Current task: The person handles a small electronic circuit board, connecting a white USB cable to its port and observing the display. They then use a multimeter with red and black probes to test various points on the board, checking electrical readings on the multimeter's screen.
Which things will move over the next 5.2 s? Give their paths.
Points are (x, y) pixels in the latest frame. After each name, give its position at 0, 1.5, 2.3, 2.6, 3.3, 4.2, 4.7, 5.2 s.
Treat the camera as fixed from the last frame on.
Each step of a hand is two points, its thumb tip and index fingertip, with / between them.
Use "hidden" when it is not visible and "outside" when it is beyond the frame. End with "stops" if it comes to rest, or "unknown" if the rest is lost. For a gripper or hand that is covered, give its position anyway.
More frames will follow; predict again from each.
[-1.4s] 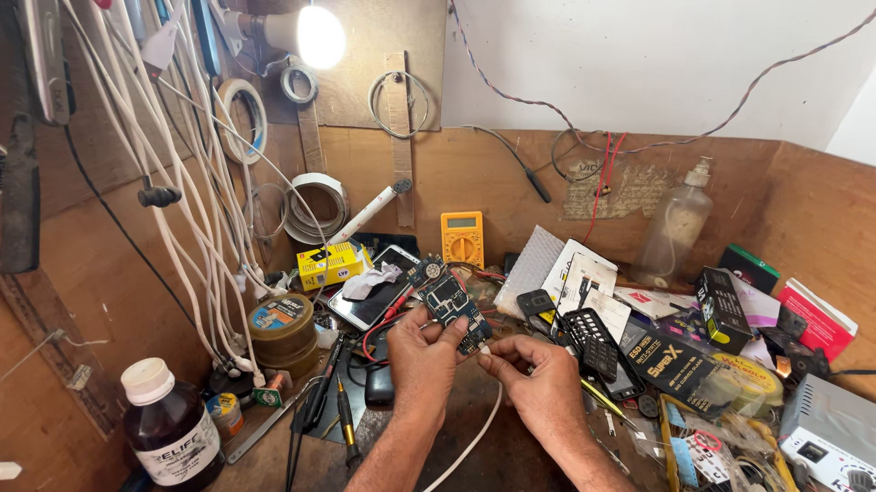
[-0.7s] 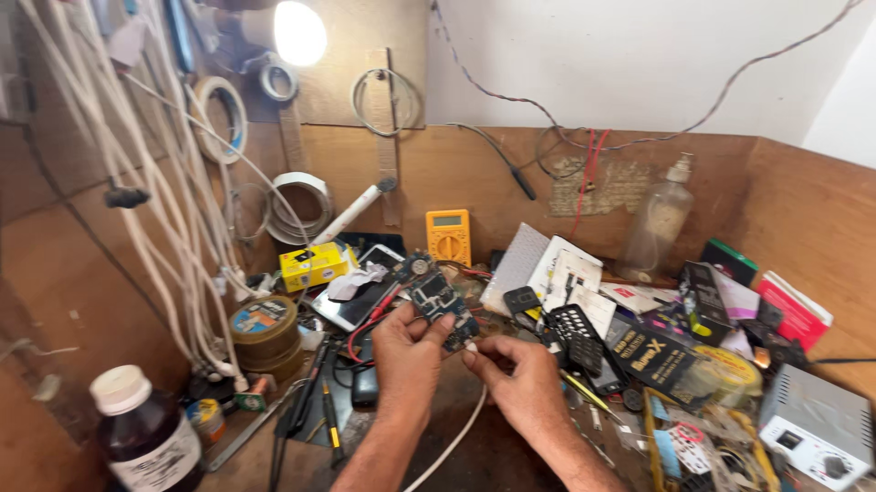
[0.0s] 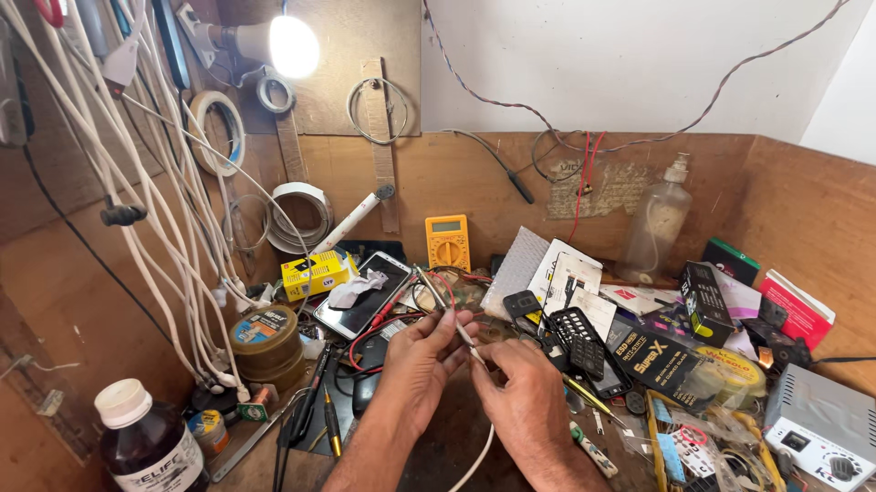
small phone circuit board with display: (445, 310) (442, 319) (441, 324) (441, 325) stops
white USB cable: (489, 437) (485, 419) (487, 424) (486, 426) (488, 427) (491, 429) stops
left hand: (449, 313)/(461, 312) (436, 338)/(460, 319) (436, 339)/(459, 320) (436, 340)/(459, 321) (448, 351)/(457, 327) (452, 357)/(460, 333) stops
right hand: (473, 362)/(483, 356) (466, 377)/(474, 380) (465, 380)/(475, 384) stops

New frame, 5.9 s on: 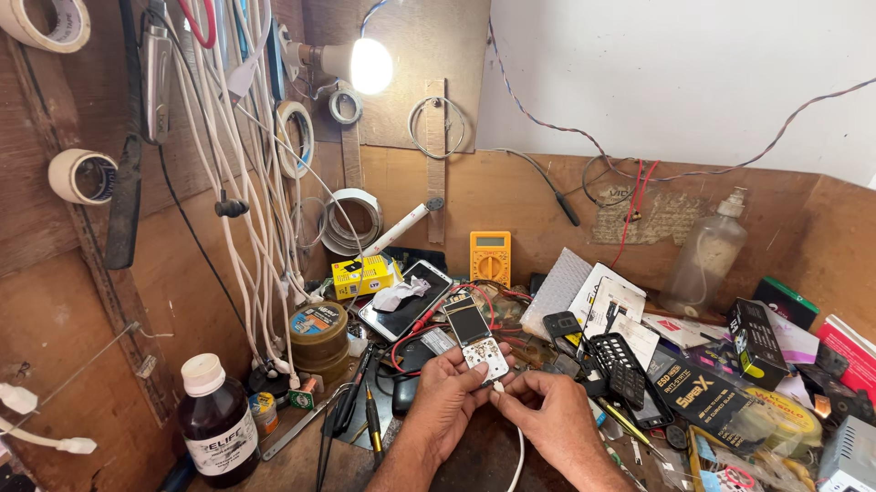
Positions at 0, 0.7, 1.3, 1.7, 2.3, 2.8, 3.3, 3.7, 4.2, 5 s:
small phone circuit board with display: (475, 339) (474, 337) (473, 332) (471, 331) (471, 334) (478, 329) (482, 327) (490, 320) (487, 325) (484, 324)
white USB cable: (521, 443) (522, 440) (523, 439) (522, 438) (524, 443) (519, 443) (493, 468) (513, 443) (524, 441) (520, 435)
left hand: (487, 365)/(498, 345) (456, 332)/(495, 340) (470, 345)/(489, 340) (486, 357)/(490, 344) (488, 359)/(491, 349) (490, 345)/(499, 346) (508, 333)/(505, 334) (494, 344)/(493, 327) (492, 350)/(494, 335) (490, 344)/(488, 333)
right hand: (495, 398)/(506, 401) (504, 391)/(513, 396) (505, 385)/(513, 389) (505, 387)/(511, 390) (504, 383)/(503, 395) (513, 373)/(509, 386) stops

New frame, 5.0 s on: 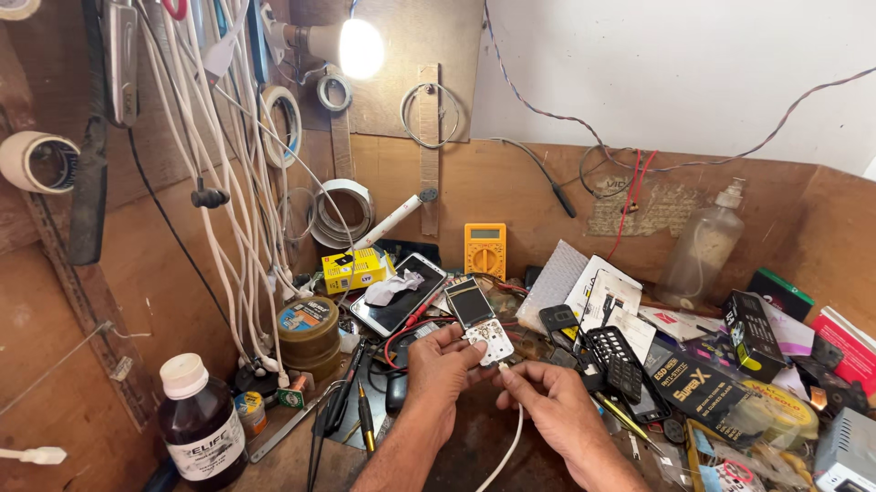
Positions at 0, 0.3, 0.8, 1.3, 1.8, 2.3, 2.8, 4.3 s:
small phone circuit board with display: (478, 321) (473, 323) (474, 316) (484, 309) (482, 310) (464, 294) (468, 320) (475, 321)
left hand: (484, 343)/(482, 331) (490, 345)/(492, 336) (490, 337)/(490, 332) (495, 333)/(495, 324) (493, 335)/(493, 324) (480, 316)/(479, 307) (482, 331)/(478, 335) (493, 340)/(492, 338)
right hand: (504, 372)/(495, 388) (505, 371)/(495, 388) (507, 363)/(500, 382) (511, 358)/(505, 375) (510, 358)/(504, 373) (507, 359)/(503, 366) (511, 358)/(505, 368) (510, 365)/(509, 378)

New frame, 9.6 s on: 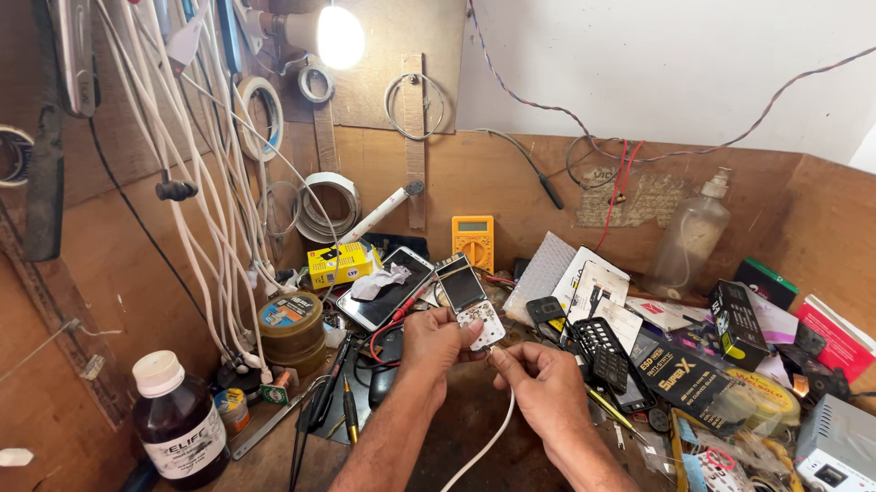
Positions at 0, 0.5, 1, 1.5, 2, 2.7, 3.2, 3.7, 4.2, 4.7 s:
small phone circuit board with display: (469, 302) (418, 277) (372, 283) (408, 288) (479, 310) (466, 332) (461, 332) (465, 332) (465, 333) (470, 326)
white USB cable: (501, 428) (484, 425) (368, 418) (349, 397) stops
left hand: (478, 326)/(479, 326) (444, 297)/(445, 289) (402, 298)/(398, 293) (426, 309)/(422, 302) (491, 329)/(492, 322) (460, 320)/(478, 326) (449, 327)/(461, 321) (450, 326)/(468, 318) (450, 325)/(468, 319) (455, 322)/(481, 319)
right hand: (495, 354)/(493, 370) (494, 354)/(495, 370) (430, 273)/(422, 286) (476, 303)/(470, 305) (515, 330)/(503, 336) (478, 374)/(488, 346) (505, 352)/(503, 347) (507, 355)/(501, 352) stops

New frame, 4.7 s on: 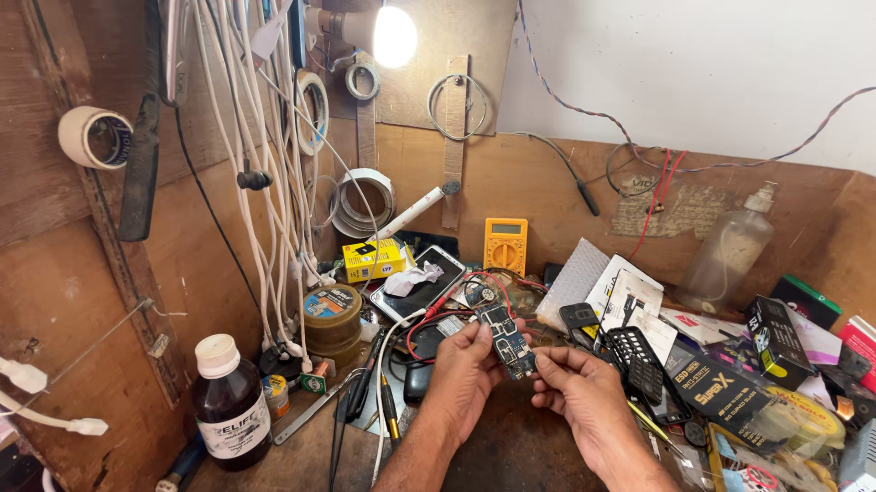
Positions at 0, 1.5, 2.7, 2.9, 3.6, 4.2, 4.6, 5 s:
small phone circuit board with display: (501, 328) (504, 326) (564, 330) (562, 328) (566, 331) (567, 332) (563, 345) (537, 357)
left hand: (488, 323)/(513, 321) (491, 325)/(502, 310) (515, 354)/(518, 350) (513, 354)/(517, 351) (512, 354)/(516, 350) (510, 351)/(516, 347) (521, 340)/(515, 321) (526, 390)/(521, 357)
right hand: (541, 358)/(534, 358) (537, 352)/(529, 354) (561, 335)/(562, 341) (556, 335)/(559, 341) (562, 336)/(562, 342) (564, 336)/(564, 341) (560, 343)/(560, 350) (538, 356)/(536, 367)

